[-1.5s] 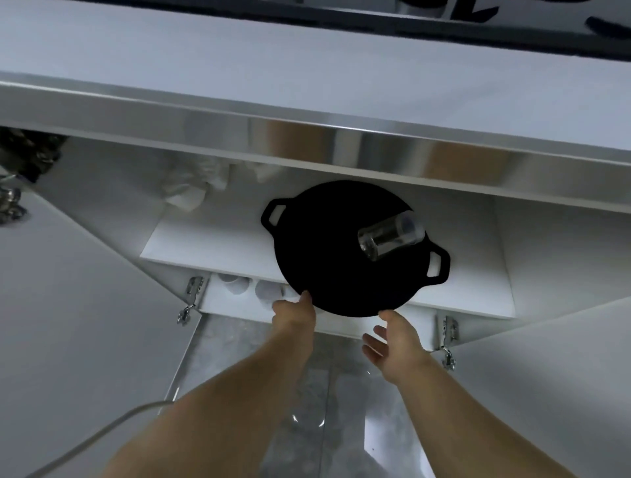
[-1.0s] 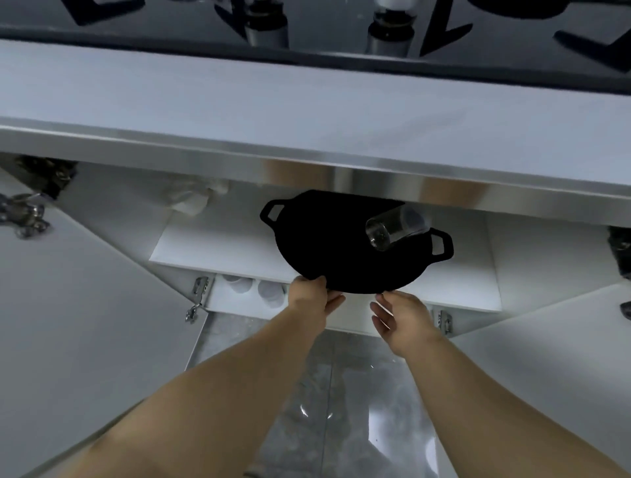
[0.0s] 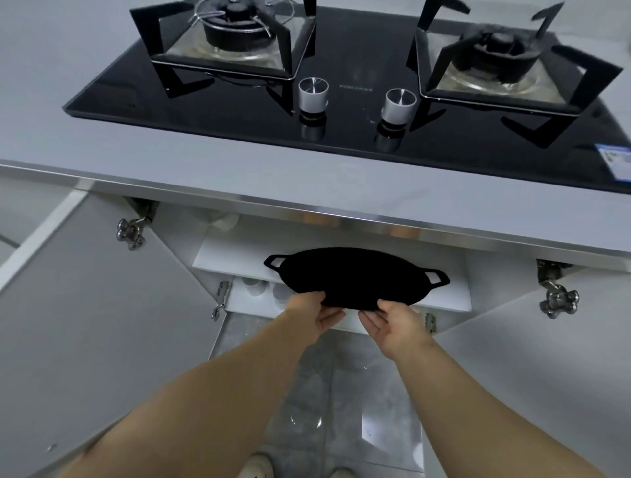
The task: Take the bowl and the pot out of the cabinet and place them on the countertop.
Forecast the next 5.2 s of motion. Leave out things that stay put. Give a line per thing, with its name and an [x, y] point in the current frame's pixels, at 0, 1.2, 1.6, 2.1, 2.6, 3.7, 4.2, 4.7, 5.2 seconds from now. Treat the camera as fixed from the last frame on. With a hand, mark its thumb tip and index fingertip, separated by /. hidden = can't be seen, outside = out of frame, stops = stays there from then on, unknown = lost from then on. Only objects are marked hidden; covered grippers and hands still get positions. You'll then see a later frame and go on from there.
black two-handled griddle pan: [355, 277] [301, 385] [215, 410] outside outside outside [47, 25] [37, 31] [37, 31]
left hand: [326, 293]/[329, 290] [235, 457]/[249, 422] outside unknown
right hand: [371, 302]/[370, 294] [338, 452]/[334, 453] outside unknown

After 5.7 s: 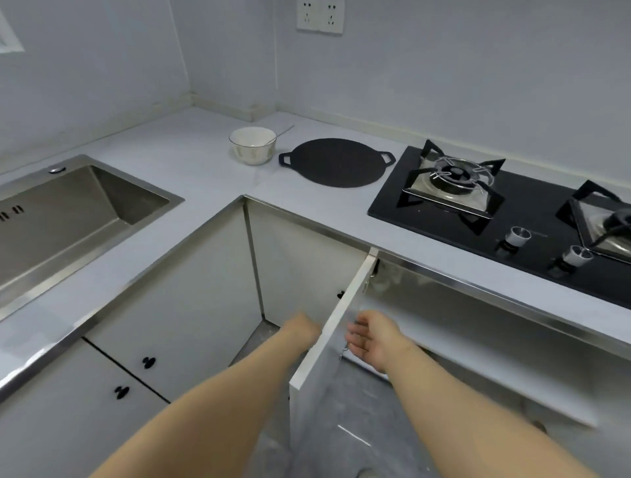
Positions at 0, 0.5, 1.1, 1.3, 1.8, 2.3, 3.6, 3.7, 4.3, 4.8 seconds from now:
white cabinet door with black knob: [327, 360] [330, 362] [359, 373] [374, 375] [406, 350] [405, 333] [389, 330] stops
white cabinet door with black knob: hidden outside outside outside outside outside outside outside outside [565, 454]
left hand: [314, 328]/[310, 332] [324, 350]/[311, 352] [376, 388]/[368, 384] [424, 402]/[407, 398] [500, 373]/[497, 383] [513, 326]/[505, 342] outside outside outside [600, 421]/[620, 431]
right hand: [355, 320]/[352, 321] [375, 371]/[373, 375] [490, 440]/[490, 447] [515, 451]/[512, 457] [554, 430]/[552, 431] [553, 371]/[549, 368] outside outside outside outside

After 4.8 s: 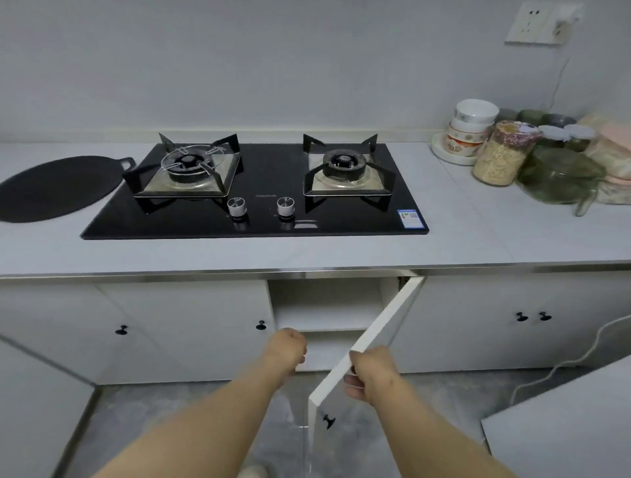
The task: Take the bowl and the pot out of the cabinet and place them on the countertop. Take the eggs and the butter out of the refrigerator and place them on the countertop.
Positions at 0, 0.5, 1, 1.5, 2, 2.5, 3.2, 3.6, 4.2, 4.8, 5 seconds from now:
white cabinet door with black knob: [360, 360] [352, 333] [352, 331] [363, 332] [363, 332] [363, 332] hidden hidden hidden hidden hidden
left hand: [298, 343]/[306, 345] [257, 305]/[258, 303] [265, 298]/[275, 294] [269, 281]/[273, 282] [305, 277]/[311, 278] [521, 222]/[533, 224] outside outside outside outside outside
right hand: [353, 360]/[353, 358] [313, 299]/[311, 299] [304, 296]/[309, 286] [306, 290]/[311, 282] [335, 281]/[329, 281] [585, 258]/[577, 256] outside outside outside outside outside

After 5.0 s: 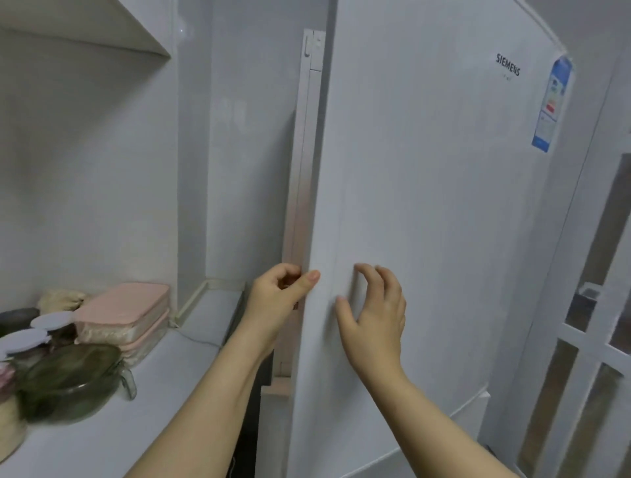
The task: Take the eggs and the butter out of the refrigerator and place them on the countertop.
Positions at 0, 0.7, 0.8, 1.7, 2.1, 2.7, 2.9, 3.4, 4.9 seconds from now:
white refrigerator door: [419, 241] [604, 298] outside outside stops
left hand: [311, 268]/[311, 277] outside outside outside [530, 232]/[543, 234] [547, 265]/[551, 262] [545, 271]/[546, 266] [549, 274]/[547, 278] [552, 267]/[551, 275]
right hand: [338, 293]/[353, 261] outside outside outside [627, 256]/[623, 236] [561, 265]/[553, 266] [565, 268]/[552, 272] [563, 273]/[550, 274] [553, 267]/[553, 281]

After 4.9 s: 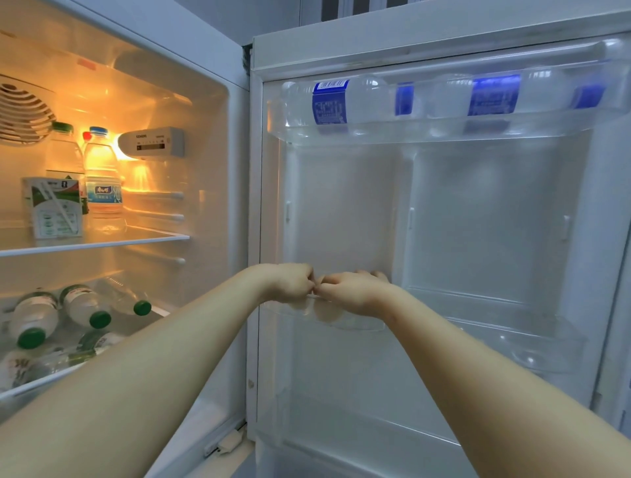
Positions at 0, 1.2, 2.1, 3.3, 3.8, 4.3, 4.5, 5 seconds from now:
light brown egg: [298, 298] [299, 255] [305, 256] [304, 256] [306, 257] [310, 256] [312, 255] [206, 268]
white egg: hidden hidden [352, 296] hidden hidden hidden [365, 256] [297, 277]
left hand: [310, 279]/[309, 285] [304, 237]/[308, 253] [310, 236]/[310, 250] [308, 236]/[308, 250] [311, 238]/[309, 253] [316, 237]/[314, 251] [318, 236]/[316, 248] [227, 248]/[224, 252]
right hand: [313, 281]/[313, 294] [318, 280]/[325, 299] [346, 275]/[335, 282] [331, 281]/[343, 280] [324, 279]/[340, 277] [349, 262]/[351, 258] [356, 253]/[359, 249] [298, 253]/[301, 254]

